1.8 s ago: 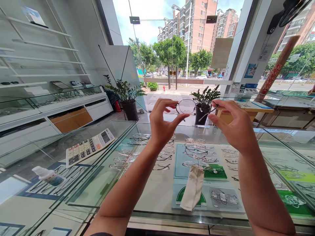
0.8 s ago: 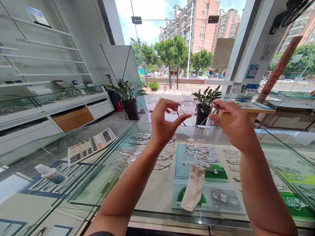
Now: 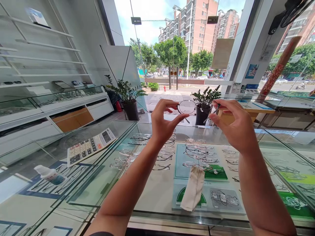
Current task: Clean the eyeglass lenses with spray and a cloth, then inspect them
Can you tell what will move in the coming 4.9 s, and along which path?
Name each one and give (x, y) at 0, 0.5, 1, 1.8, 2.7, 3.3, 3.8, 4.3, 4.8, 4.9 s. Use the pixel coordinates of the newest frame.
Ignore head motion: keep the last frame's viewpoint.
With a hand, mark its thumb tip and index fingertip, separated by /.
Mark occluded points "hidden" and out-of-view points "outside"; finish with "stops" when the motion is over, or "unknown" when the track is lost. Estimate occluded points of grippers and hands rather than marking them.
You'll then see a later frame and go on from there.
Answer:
round dark-rimmed eyeglasses: (196, 108) (196, 108) (196, 108) (195, 103) (193, 105) (191, 105) (193, 106) (191, 105) stops
left hand: (190, 115)/(178, 106) (190, 116)/(179, 106) (190, 115)/(179, 106) (188, 114)/(175, 100) (187, 114)/(173, 101) (185, 112)/(171, 98) stops
right hand: (211, 114)/(212, 101) (211, 114)/(213, 101) (211, 115)/(212, 101) (209, 112)/(212, 97) (216, 106)/(210, 103) (215, 106)/(213, 105) (214, 107)/(212, 108) (215, 106)/(210, 105) (216, 106)/(210, 105) (216, 106)/(211, 103)

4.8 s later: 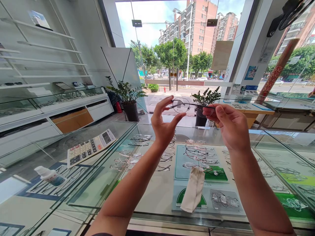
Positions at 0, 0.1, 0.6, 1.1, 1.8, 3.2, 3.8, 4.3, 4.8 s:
round dark-rimmed eyeglasses: (190, 106) (190, 106) (196, 114) (203, 122) (170, 137) (140, 145) (140, 144) (143, 140) (143, 140)
thin dark-framed eyeglasses: hidden hidden hidden hidden hidden hidden hidden (137, 146) (147, 133)
left hand: (186, 114)/(172, 99) (186, 114)/(173, 99) (197, 123)/(189, 106) (198, 125)/(189, 109) (174, 141)/(175, 143) (137, 146)/(139, 146) (135, 149)/(137, 149) (139, 146)/(140, 144) (146, 134)/(146, 134)
right hand: (216, 107)/(209, 106) (216, 107)/(211, 104) (207, 115)/(204, 115) (205, 118)/(203, 119) (179, 136)/(177, 138) (179, 153)/(184, 162) (178, 154)/(183, 162) (178, 154)/(183, 162) (180, 152)/(183, 160)

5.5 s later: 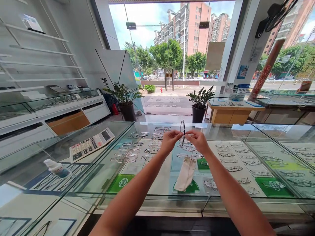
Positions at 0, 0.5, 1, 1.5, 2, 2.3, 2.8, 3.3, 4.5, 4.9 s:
small white spray bottle: (58, 168) (58, 168) (58, 168) (58, 168) (58, 168) (58, 168) (58, 168) (58, 168) (52, 170) (100, 156)
left hand: (184, 134)/(181, 136) (183, 136)/(183, 137) (181, 134)/(180, 136) (181, 135)/(180, 137) (186, 139)/(185, 141) (184, 137)/(183, 140) (170, 128)/(170, 129) (179, 133)/(178, 136) (69, 160)/(61, 159) unknown
right hand: (185, 135)/(185, 136) (184, 136)/(185, 138) (190, 132)/(190, 134) (194, 130)/(196, 127) (186, 134)/(189, 128) (190, 135)/(190, 131) (189, 134)/(190, 132) (180, 139)/(180, 132) (186, 136)/(185, 137) (188, 134)/(185, 136)

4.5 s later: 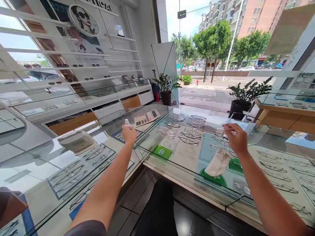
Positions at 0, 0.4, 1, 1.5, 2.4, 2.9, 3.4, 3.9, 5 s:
thin dark-framed eyeglasses: (227, 127) (228, 125) (224, 124) (218, 125) (226, 122) (231, 122) (230, 125) stops
small white spray bottle: (128, 127) (151, 125) (201, 121) (206, 125) (215, 130) (169, 115) (120, 127) (123, 129) (127, 128)
right hand: (225, 127)/(222, 127) (227, 125)/(223, 127) (223, 125)/(219, 128) (218, 128)/(213, 133) (225, 124)/(220, 126) (232, 122)/(227, 124) stops

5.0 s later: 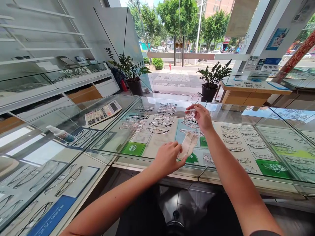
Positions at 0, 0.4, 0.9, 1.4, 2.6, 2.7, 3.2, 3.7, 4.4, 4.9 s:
thin dark-framed eyeglasses: (193, 109) (193, 109) (193, 109) (192, 109) (191, 109) (191, 108) (185, 110) stops
beige cleaning cloth: (188, 146) (188, 145) (188, 145) (188, 145) (169, 111) (168, 109) (176, 109) (180, 108) stops
left hand: (185, 159)/(181, 155) (181, 155)/(182, 157) (182, 152)/(181, 156) (181, 150)/(179, 155) unknown
right hand: (194, 106)/(190, 109) (193, 106)/(190, 110) (193, 106)/(190, 110) (193, 106)/(190, 110) (192, 107)/(188, 110) (192, 107)/(189, 110) (185, 111)/(181, 116) (184, 112)/(180, 117) (183, 114)/(181, 119) (184, 114)/(182, 119)

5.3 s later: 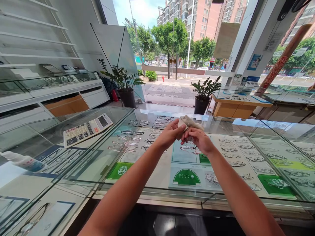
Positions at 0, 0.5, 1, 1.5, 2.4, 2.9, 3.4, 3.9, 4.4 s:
beige cleaning cloth: (187, 125) (187, 126) (186, 127) (182, 129) (181, 130) (183, 127) (188, 138) (187, 138) (187, 134)
left hand: (188, 125)/(187, 126) (188, 127)/(186, 129) (183, 122)/(184, 133) (188, 126)/(185, 130) (184, 121)/(183, 129) (180, 119)/(183, 126) (190, 127)/(190, 136) (195, 133)/(194, 134) (194, 133)/(193, 132)
right hand: (189, 132)/(187, 138) (188, 133)/(185, 140) (188, 133)/(185, 139) (187, 134)/(184, 140) (185, 135)/(183, 138) (197, 125)/(194, 127) (193, 126)/(190, 126) stops

